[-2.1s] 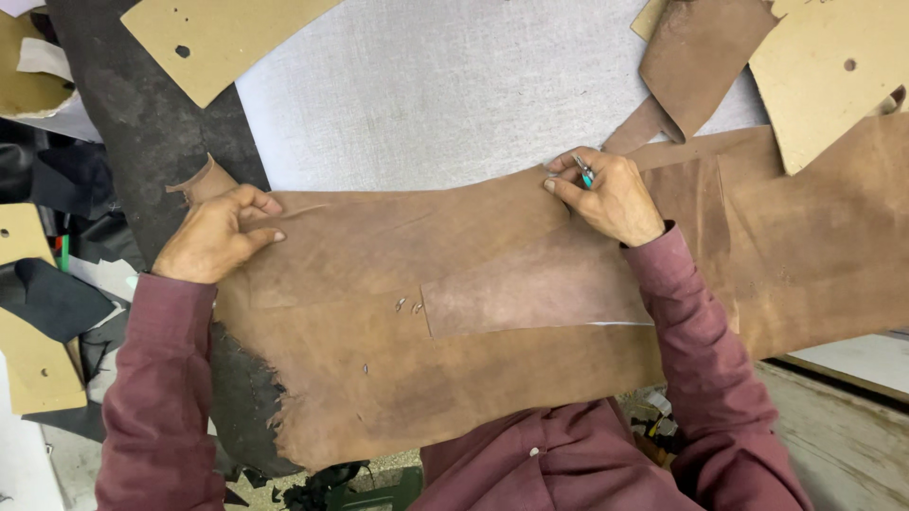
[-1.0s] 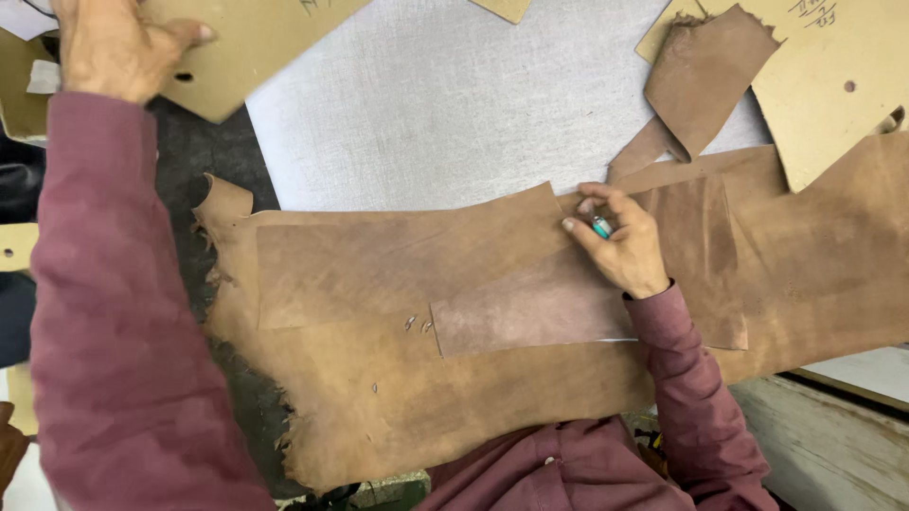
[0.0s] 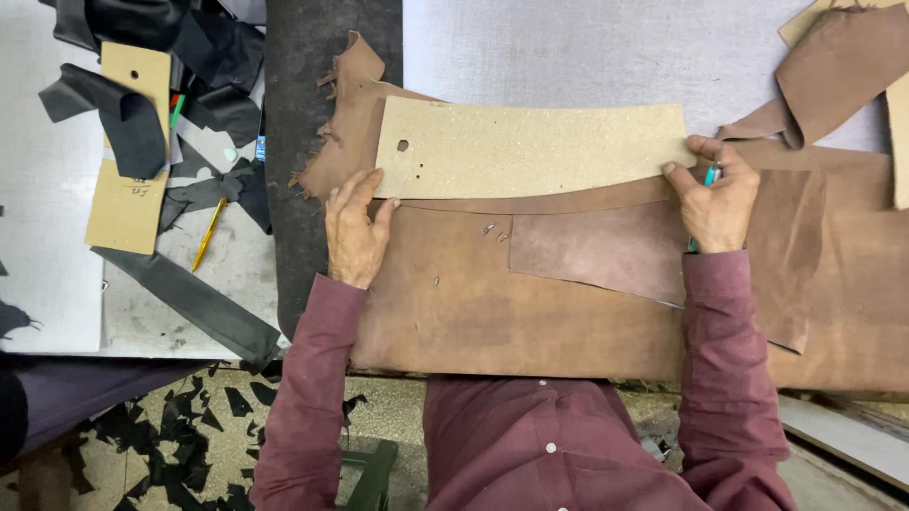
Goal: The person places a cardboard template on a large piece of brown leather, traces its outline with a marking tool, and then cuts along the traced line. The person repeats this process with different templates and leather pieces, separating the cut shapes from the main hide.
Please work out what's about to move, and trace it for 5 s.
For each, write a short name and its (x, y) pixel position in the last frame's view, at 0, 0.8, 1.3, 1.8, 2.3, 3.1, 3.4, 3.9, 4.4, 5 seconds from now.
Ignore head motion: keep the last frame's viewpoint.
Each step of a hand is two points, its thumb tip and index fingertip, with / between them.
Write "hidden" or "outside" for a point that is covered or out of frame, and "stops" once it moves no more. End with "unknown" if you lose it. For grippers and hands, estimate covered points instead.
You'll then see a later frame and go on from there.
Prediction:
long curved cardboard template: (533, 150) (514, 172) (522, 159) (504, 167) (503, 169) (498, 163) (498, 163) (512, 176) stops
teal-handled cutting knife: (709, 182) (681, 219) (694, 206) (673, 219) (673, 223) (425, 277) (482, 228) (442, 223) (459, 217) (432, 231)
yellow pen: (209, 234) (209, 234) (209, 234) (209, 234) (209, 234) (266, 205) (469, 211) (440, 203) (452, 201) (436, 215)
left hand: (390, 203)/(374, 170) (375, 204)/(363, 179) (375, 189)/(374, 174) (366, 195)/(362, 184) (367, 199)/(364, 188) (258, 239)/(251, 231) (411, 236)/(402, 196) (443, 310)/(439, 214) (443, 310)/(439, 214) (444, 310)/(441, 223)
right hand: (670, 159)/(692, 136) (658, 206)/(667, 183) (670, 201)/(670, 181) (644, 191)/(650, 167) (649, 194)/(654, 170) (401, 269)/(402, 251) (451, 206)/(449, 202) (429, 199)/(431, 192) (440, 197)/(436, 196) (417, 214)/(419, 206)

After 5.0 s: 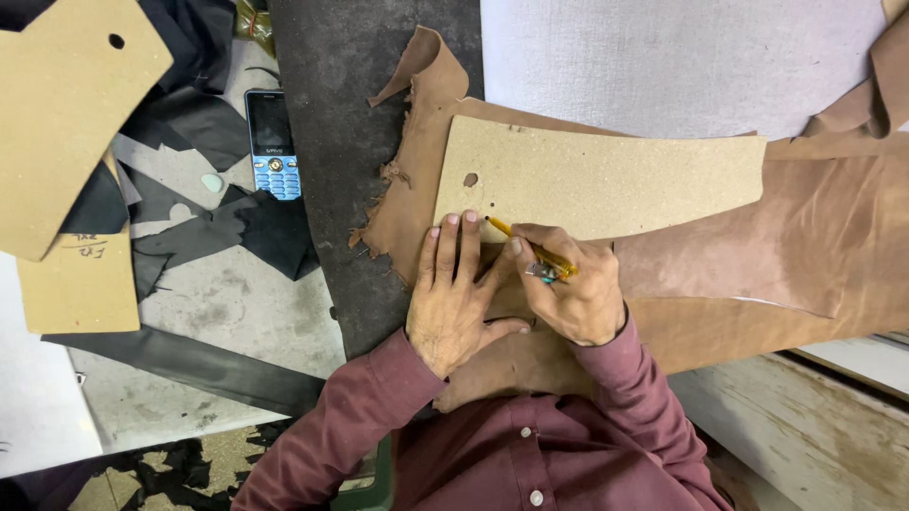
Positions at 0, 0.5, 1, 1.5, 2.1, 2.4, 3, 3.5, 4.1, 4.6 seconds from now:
long curved cardboard template: (599, 182) (594, 189) (594, 189) (594, 189) (598, 189) (594, 190) (655, 197) outside (786, 279) (765, 274)
narrow cut brown leather panel: (518, 115) (518, 115) (518, 115) (518, 115) (517, 117) (511, 121) (640, 155) (849, 170) (717, 230) (722, 228)
wide cut brown leather panel: (724, 255) (724, 255) (724, 255) (724, 255) (724, 255) (724, 255) (724, 255) (724, 255) (724, 255) (778, 297)
teal-handled cutting knife: (544, 274) (615, 309) (625, 318) (750, 254) (767, 189) (757, 188) (786, 179) (822, 245) (856, 306) (846, 275)
yellow pen: (531, 246) (585, 285) (191, 272) (263, 287) (268, 274) stops
left hand: (526, 331)/(514, 239) (511, 329)/(488, 268) (229, 326)/(224, 324) (314, 297)/(298, 281) (437, 217)/(382, 174) (439, 199)/(379, 152) (522, 245)/(493, 221) (689, 246)/(666, 258) (606, 258)/(638, 221) (629, 234)/(629, 147)
right hand: (519, 253)/(521, 244) (574, 288)/(563, 279) (601, 298)/(620, 271) (732, 230)/(769, 212) (730, 189)/(750, 165) (727, 184)/(741, 154) (734, 202)/(786, 130) outside (842, 278)/(870, 267) (801, 256)/(837, 260)

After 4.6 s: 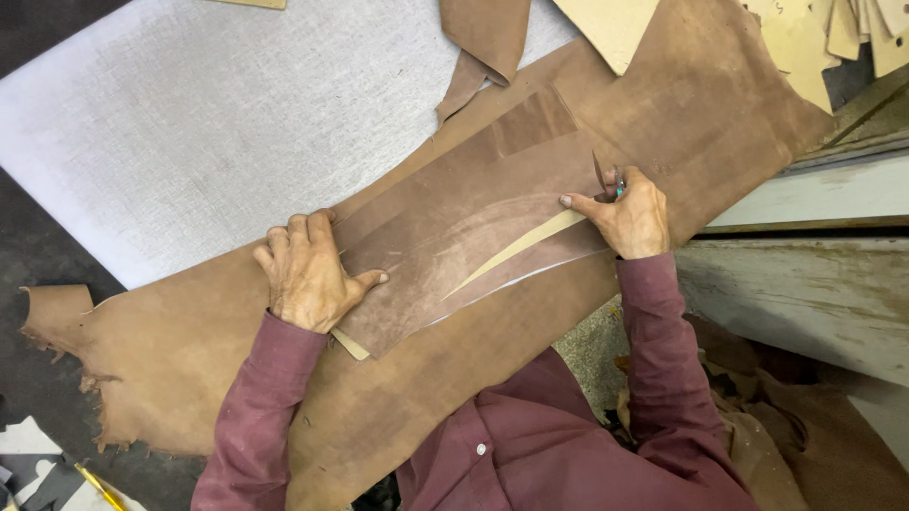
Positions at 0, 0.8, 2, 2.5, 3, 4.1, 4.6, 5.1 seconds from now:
long curved cardboard template: (518, 244) (527, 243) outside hidden hidden hidden hidden hidden
narrow cut brown leather panel: (447, 231) (463, 229) outside hidden hidden hidden outside outside
wide cut brown leather panel: (533, 263) (546, 255) (496, 60) hidden hidden outside hidden hidden
teal-handled cutting knife: (619, 189) (630, 178) hidden hidden outside (461, 240) (466, 259) (574, 278)
left hand: (385, 280)/(327, 218) (386, 283)/(340, 232) (344, 239)/(328, 192) unknown
right hand: (562, 200)/(612, 177) (583, 195)/(587, 172) outside unknown

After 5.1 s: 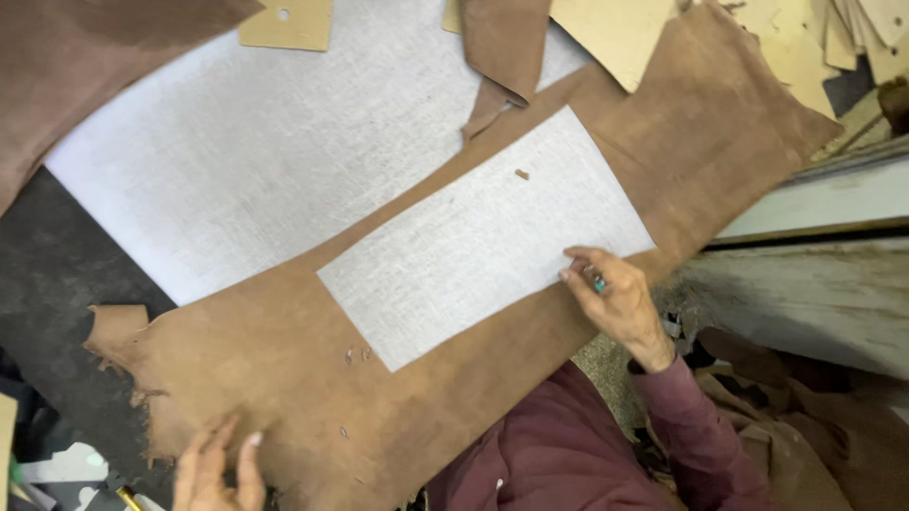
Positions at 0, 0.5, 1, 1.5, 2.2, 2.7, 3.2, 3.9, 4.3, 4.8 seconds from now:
large brown leather hide: (490, 369) (490, 369) (490, 369) (490, 369) (490, 369) (490, 369) (490, 369) (548, 325) (535, 340) (525, 277)
teal-handled cutting knife: (598, 282) (671, 143) outside outside (773, 502) (878, 459) (793, 313) (778, 82) (773, 94) (761, 45)
wide flared cardboard template: (618, 31) (618, 31) outside outside (788, 437) (752, 364) (697, 305) stops
left hand: (261, 429)/(239, 409) (420, 343)/(367, 304) (434, 331)/(375, 307) (434, 332)/(376, 308) (550, 346)/(531, 275) (545, 335)/(526, 276) (516, 401)/(491, 360) (346, 291)/(303, 273) (300, 319)/(241, 274) (185, 256)/(148, 237)
right hand: (569, 270)/(567, 251) (648, 87)/(645, 78) outside outside (795, 453)/(799, 451) (871, 421)/(881, 423) (767, 285)/(778, 259) (739, 76)/(767, 43) (738, 101)/(739, 89) outside

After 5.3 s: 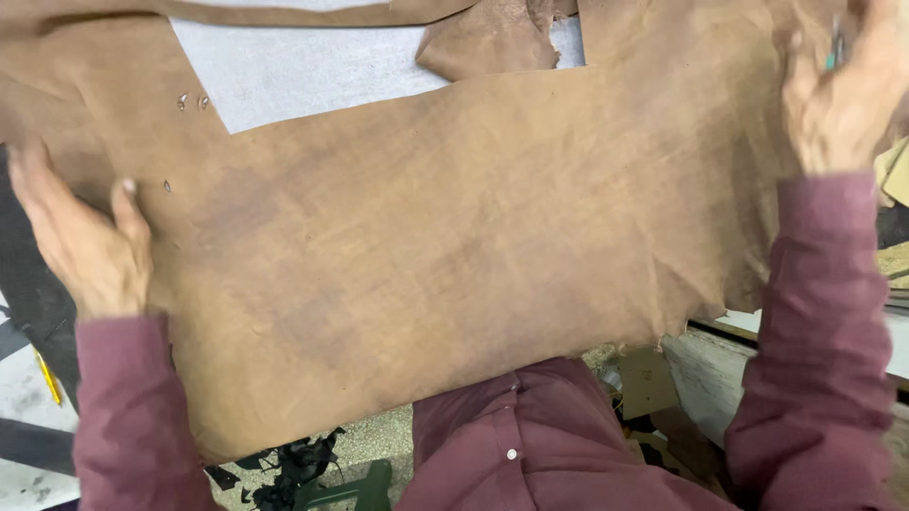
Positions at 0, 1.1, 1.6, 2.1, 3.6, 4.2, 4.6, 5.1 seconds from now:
large brown leather hide: (454, 234) (461, 208) (455, 229) (482, 244) stops
teal-handled cutting knife: (832, 57) (861, 288) (892, 317) outside (698, 305) (692, 307) stops
left hand: (125, 185)/(29, 133) (173, 357)/(167, 371) (204, 404)/(187, 410) (259, 394)/(200, 378) (299, 221)/(193, 182) (458, 453)/(445, 424) outside/(435, 500) outside
right hand: (805, 48)/(854, 5) (838, 248)/(858, 255) unknown

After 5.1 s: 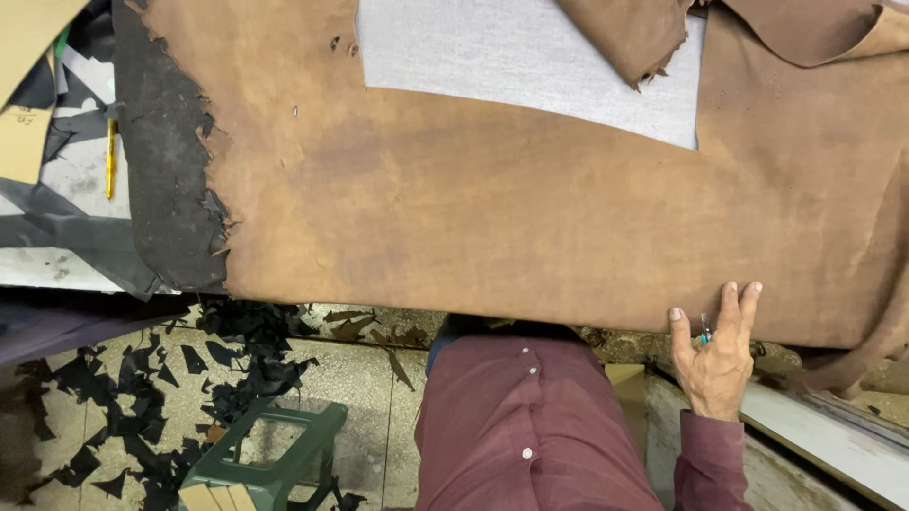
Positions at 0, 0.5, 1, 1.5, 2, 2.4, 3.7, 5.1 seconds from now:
teal-handled cutting knife: (704, 335) (698, 337) (683, 335) (682, 341) (862, 266) outside hidden (596, 275)
small curved cardboard template: hidden hidden hidden outside outside outside hidden (514, 224)
left hand: (388, 467)/(379, 449) (362, 446)/(351, 426) (363, 402)/(358, 382) (449, 218)/(394, 153) (586, 191)/(539, 114) (573, 188)/(533, 122) (643, 317)/(647, 281) (401, 251)/(423, 230)
right hand: (674, 311)/(732, 281) (679, 312)/(729, 285) (673, 315)/(724, 289) (666, 318)/(706, 296) (841, 236)/(871, 213) outside unknown

